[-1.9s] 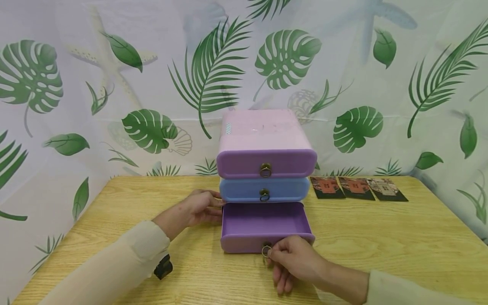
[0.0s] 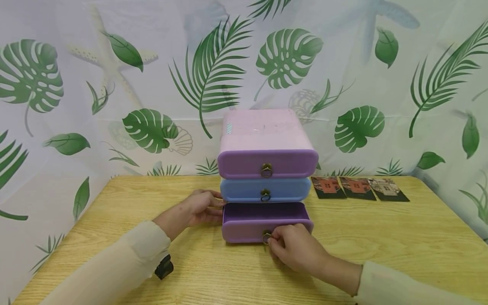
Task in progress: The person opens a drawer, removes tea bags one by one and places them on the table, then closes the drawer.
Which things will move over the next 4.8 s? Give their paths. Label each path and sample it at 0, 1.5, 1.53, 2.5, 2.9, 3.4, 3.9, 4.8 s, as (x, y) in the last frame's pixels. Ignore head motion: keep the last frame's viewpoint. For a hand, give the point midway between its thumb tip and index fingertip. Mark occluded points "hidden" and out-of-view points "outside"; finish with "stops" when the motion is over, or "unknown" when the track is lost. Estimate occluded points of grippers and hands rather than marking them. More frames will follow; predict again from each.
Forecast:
purple plastic drawer with ring pull: (267, 226) (266, 222) (266, 222) (264, 220) (263, 214) (262, 211) (257, 214) (257, 214)
left hand: (235, 196) (236, 196) (236, 196) (236, 196) (235, 196) (236, 196) (232, 192) (235, 155)
right hand: (276, 237) (279, 229) (279, 229) (278, 226) (278, 219) (275, 213) (281, 209) (271, 200)

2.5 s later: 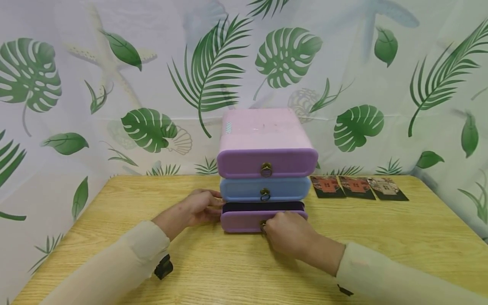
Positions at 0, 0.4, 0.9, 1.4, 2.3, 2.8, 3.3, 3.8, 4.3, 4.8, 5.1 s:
left hand: (235, 196) (235, 196) (236, 196) (231, 192) (234, 154) (237, 158) (238, 160) (238, 160) (237, 152) stops
right hand: (277, 225) (278, 219) (275, 213) (280, 209) (270, 199) (278, 198) (279, 198) (271, 203) (272, 205) stops

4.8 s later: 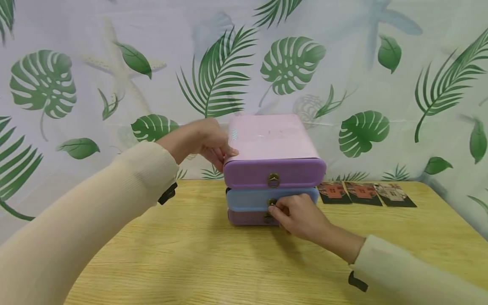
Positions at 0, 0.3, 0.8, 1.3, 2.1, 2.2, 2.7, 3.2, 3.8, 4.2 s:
blue plastic drawer with ring pull: (272, 199) (272, 199) (272, 201) (272, 201) (272, 201) (272, 202) (273, 206) (273, 210) (275, 214) (275, 216)
right hand: (279, 210) (279, 210) (279, 212) (278, 213) (278, 217) (278, 218) (280, 224) (280, 233) (281, 240) (280, 244)

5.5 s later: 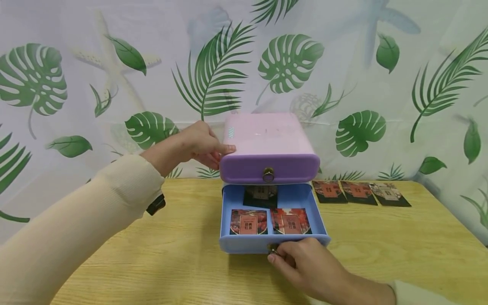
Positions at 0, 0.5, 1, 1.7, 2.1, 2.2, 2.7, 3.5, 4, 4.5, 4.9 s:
red and black tea bag packet: (291, 222) (291, 222) (291, 222) (291, 222) (288, 225) (288, 224) (288, 225) (295, 220) (303, 202) (319, 196) (332, 190)
right hand: (278, 254) (278, 257) (282, 262) (287, 214) (286, 216) (286, 218) (288, 220) (293, 209) (303, 190) unknown

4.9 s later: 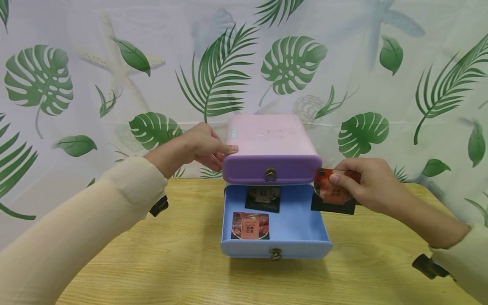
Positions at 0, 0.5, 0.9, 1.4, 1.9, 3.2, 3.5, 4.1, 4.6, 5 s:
red and black tea bag packet: (335, 191) (344, 185) (347, 189) (349, 225) (350, 227) (342, 223) (341, 220) (345, 221) stops
right hand: (332, 178) (343, 175) (344, 180) (341, 209) (338, 210) (339, 221) (337, 217) (334, 192) (299, 218) (280, 216)

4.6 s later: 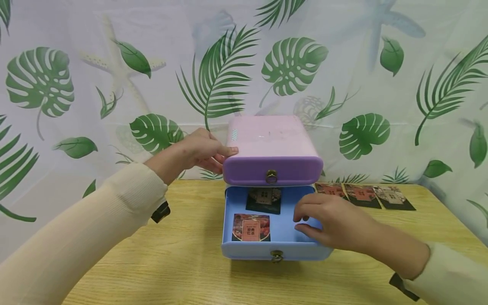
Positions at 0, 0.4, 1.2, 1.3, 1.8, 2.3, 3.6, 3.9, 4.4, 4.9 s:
red and black tea bag packet: (251, 228) (251, 228) (251, 231) (250, 230) (250, 230) (257, 229) (322, 206) (340, 198) (369, 202) (386, 214)
right hand: (300, 220) (281, 218) (254, 218) (252, 220) (256, 223) (265, 214) (319, 195) (336, 191) (367, 194) (379, 198)

